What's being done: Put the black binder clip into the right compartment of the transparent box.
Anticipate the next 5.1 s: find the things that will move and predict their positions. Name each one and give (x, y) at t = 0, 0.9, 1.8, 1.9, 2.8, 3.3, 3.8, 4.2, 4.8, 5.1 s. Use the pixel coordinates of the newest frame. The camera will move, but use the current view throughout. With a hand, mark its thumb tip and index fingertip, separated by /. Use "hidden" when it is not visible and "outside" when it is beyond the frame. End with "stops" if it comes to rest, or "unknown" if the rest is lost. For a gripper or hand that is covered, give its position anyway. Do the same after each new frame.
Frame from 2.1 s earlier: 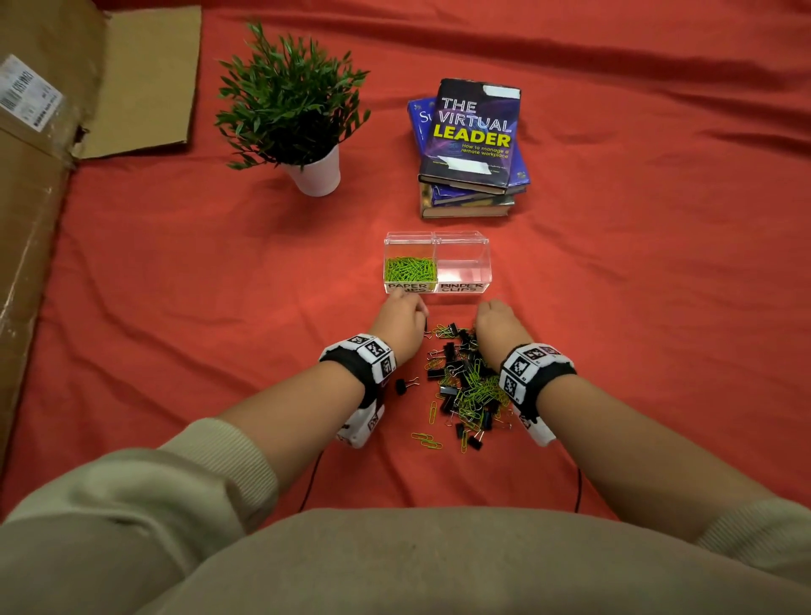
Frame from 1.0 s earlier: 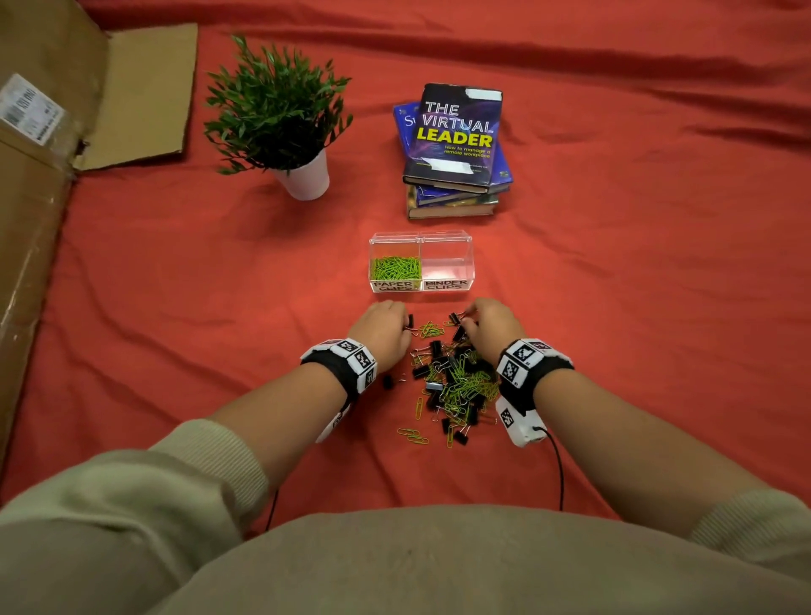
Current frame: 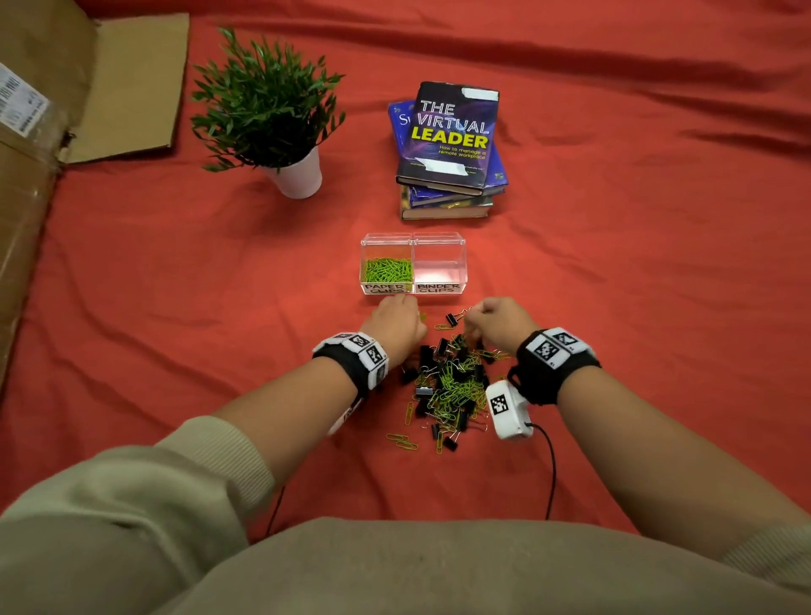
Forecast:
bunch of green paper clips: hidden hidden hidden hidden hidden (456, 386) (472, 382) (468, 383) (462, 384) (469, 369)
left hand: (416, 316)/(413, 313) (378, 312)/(383, 311) (379, 414)/(392, 403) (383, 408)/(391, 400) (412, 419)/(412, 403) (399, 411)/(394, 400) (406, 402)/(405, 389) (400, 389)/(396, 391) (386, 347)/(402, 353) (407, 365)/(398, 365)
right hand: (466, 317)/(466, 327) (398, 260)/(383, 256) (444, 399)/(440, 383) (441, 392)/(440, 382) (452, 401)/(455, 384) (459, 392)/(457, 387) (478, 383)/(462, 376) (462, 393)/(471, 400) (456, 382)/(455, 387) (468, 363)/(460, 361)

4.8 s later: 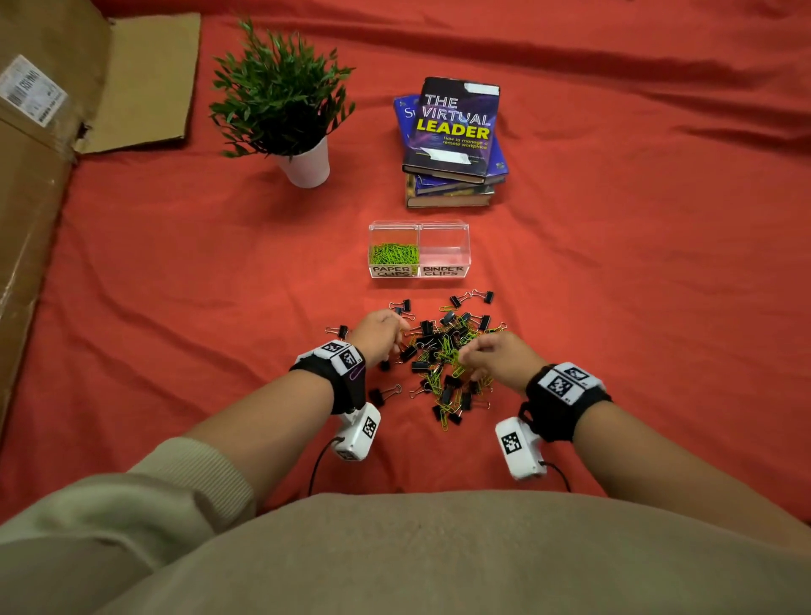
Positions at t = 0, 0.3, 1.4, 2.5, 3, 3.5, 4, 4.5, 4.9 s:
bunch of green paper clips: (466, 359) (473, 343) hidden (408, 294) (426, 265) (388, 244) hidden hidden hidden
left hand: (393, 325)/(409, 330) (413, 343)/(404, 343) (413, 349)/(399, 340) (394, 289)/(404, 311) (389, 323)/(388, 332) (365, 299)/(363, 308) (393, 246)/(407, 239) (424, 321)/(418, 314) (445, 318)/(462, 302)
right hand: (460, 356)/(460, 362) (472, 338)/(464, 336) (450, 348)/(452, 340) (404, 291)/(410, 298) (423, 258)/(423, 266) (392, 245)/(389, 239) (473, 309)/(469, 314) (461, 324)/(462, 316) (488, 318)/(491, 316)

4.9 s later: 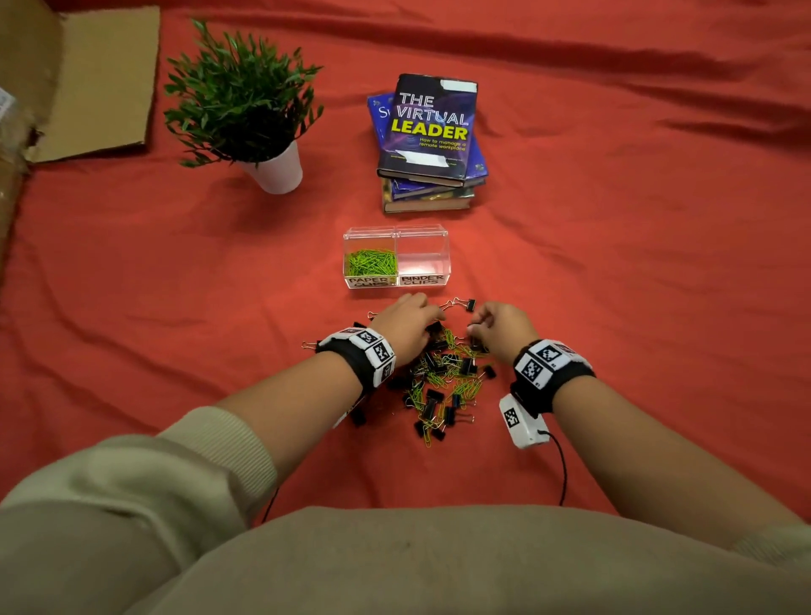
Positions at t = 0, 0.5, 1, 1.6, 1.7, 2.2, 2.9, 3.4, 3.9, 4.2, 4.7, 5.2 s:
bunch of green paper clips: hidden hidden (449, 335) (483, 323) (488, 331) (493, 327) (499, 322) (512, 340) (514, 343) (511, 340) (507, 335) (503, 329)
black binder clip: hidden hidden hidden (471, 338) (472, 339) (479, 322) (479, 322) (479, 322) (479, 322) (479, 322) (479, 322) hidden
left hand: (424, 330)/(442, 312) (391, 328)/(394, 321) (423, 333)/(424, 325) (413, 320)/(424, 313) (416, 308)/(425, 304) (432, 317)/(423, 303) (413, 318)/(424, 304) (407, 321)/(407, 307) (426, 305)/(429, 308) (435, 323)/(428, 315) (433, 314)/(439, 315) (453, 324)/(454, 320)
right hand: (469, 328)/(473, 325) (445, 338)/(453, 333) (455, 337)/(457, 339) (487, 331)/(475, 327) (490, 332)/(477, 328) (492, 338)/(502, 350) (479, 326)/(482, 327) (505, 333)/(494, 326) (502, 332)/(497, 334) (480, 357)/(484, 348) (475, 353)/(474, 355) (485, 339)/(481, 331)

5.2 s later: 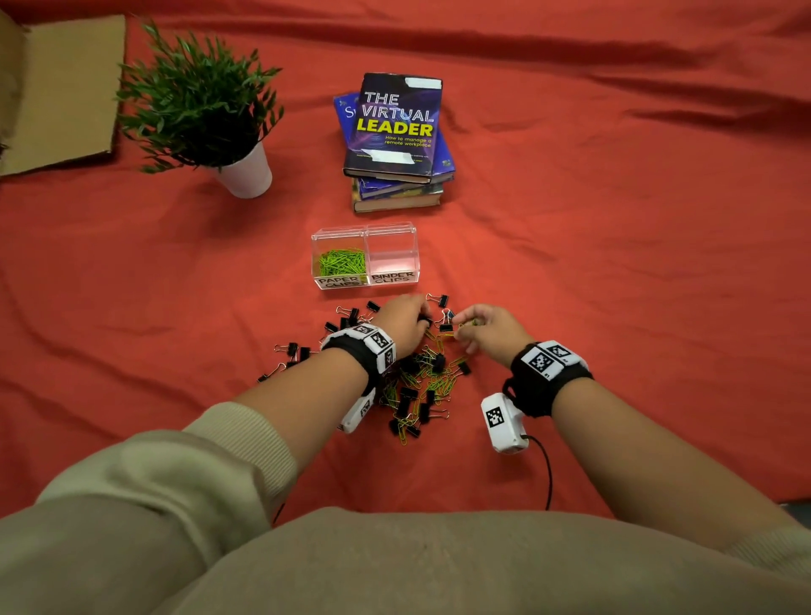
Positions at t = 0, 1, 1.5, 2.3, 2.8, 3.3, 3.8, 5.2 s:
bunch of green paper clips: (474, 323) (462, 333) hidden hidden hidden (459, 348) hidden (324, 260)
left hand: (426, 321)/(427, 316) (449, 318)/(434, 336) (383, 303)/(399, 303) (394, 301)/(398, 304) (424, 358)/(421, 347) (393, 318)/(391, 315) (406, 358)/(396, 348) (320, 308)/(321, 308)
right hand: (457, 334)/(453, 326) (446, 315)/(440, 323) (448, 328)/(455, 336) (462, 346)/(462, 349) (458, 359)/(460, 364) (452, 333)/(445, 341) (436, 358)/(436, 362) (335, 251)/(328, 258)

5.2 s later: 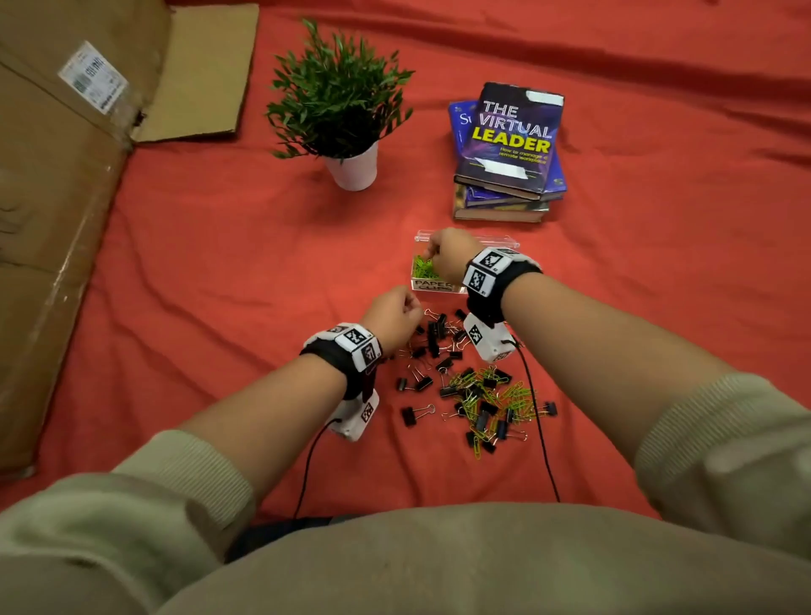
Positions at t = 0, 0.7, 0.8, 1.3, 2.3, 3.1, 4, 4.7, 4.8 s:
bunch of green paper clips: hidden hidden hidden hidden hidden hidden hidden (480, 284) (460, 270)
left hand: (418, 309)/(418, 309) (461, 286)/(468, 278) (463, 329)/(468, 322) (430, 360)/(437, 356) (470, 366)/(460, 353) (456, 365)/(448, 358) (451, 369)/(457, 361) (446, 369)/(446, 362) (436, 358)/(441, 353)
right hand: (441, 255)/(430, 261) (492, 381)/(481, 369) (492, 387)/(483, 373) (517, 365)/(508, 354) (497, 379)/(494, 370) (506, 353)/(499, 360) (496, 395)/(490, 383) (475, 279)/(465, 275) (464, 263)/(449, 261)

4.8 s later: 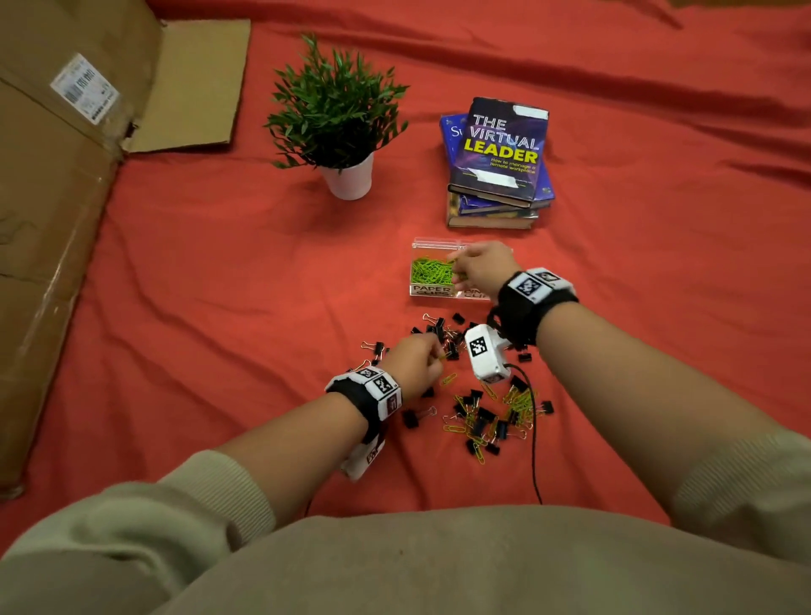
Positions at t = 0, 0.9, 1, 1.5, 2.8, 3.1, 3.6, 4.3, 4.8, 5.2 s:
left hand: (437, 361)/(441, 357) (440, 274)/(442, 264) (453, 290)/(453, 281) (451, 370)/(447, 362) (405, 340)/(426, 349) (464, 394)/(461, 390) (450, 398)/(451, 382) (460, 381)/(473, 396) (475, 423)/(469, 399) (455, 400)/(451, 387)
right hand: (462, 268)/(448, 267) (497, 387)/(500, 390) (495, 391)/(499, 389) (490, 395)/(494, 381) (491, 373)/(492, 359) (480, 393)/(475, 386) (480, 383)/(483, 388) (496, 405)/(494, 410) (495, 395)/(495, 385) (485, 409)/(465, 400)

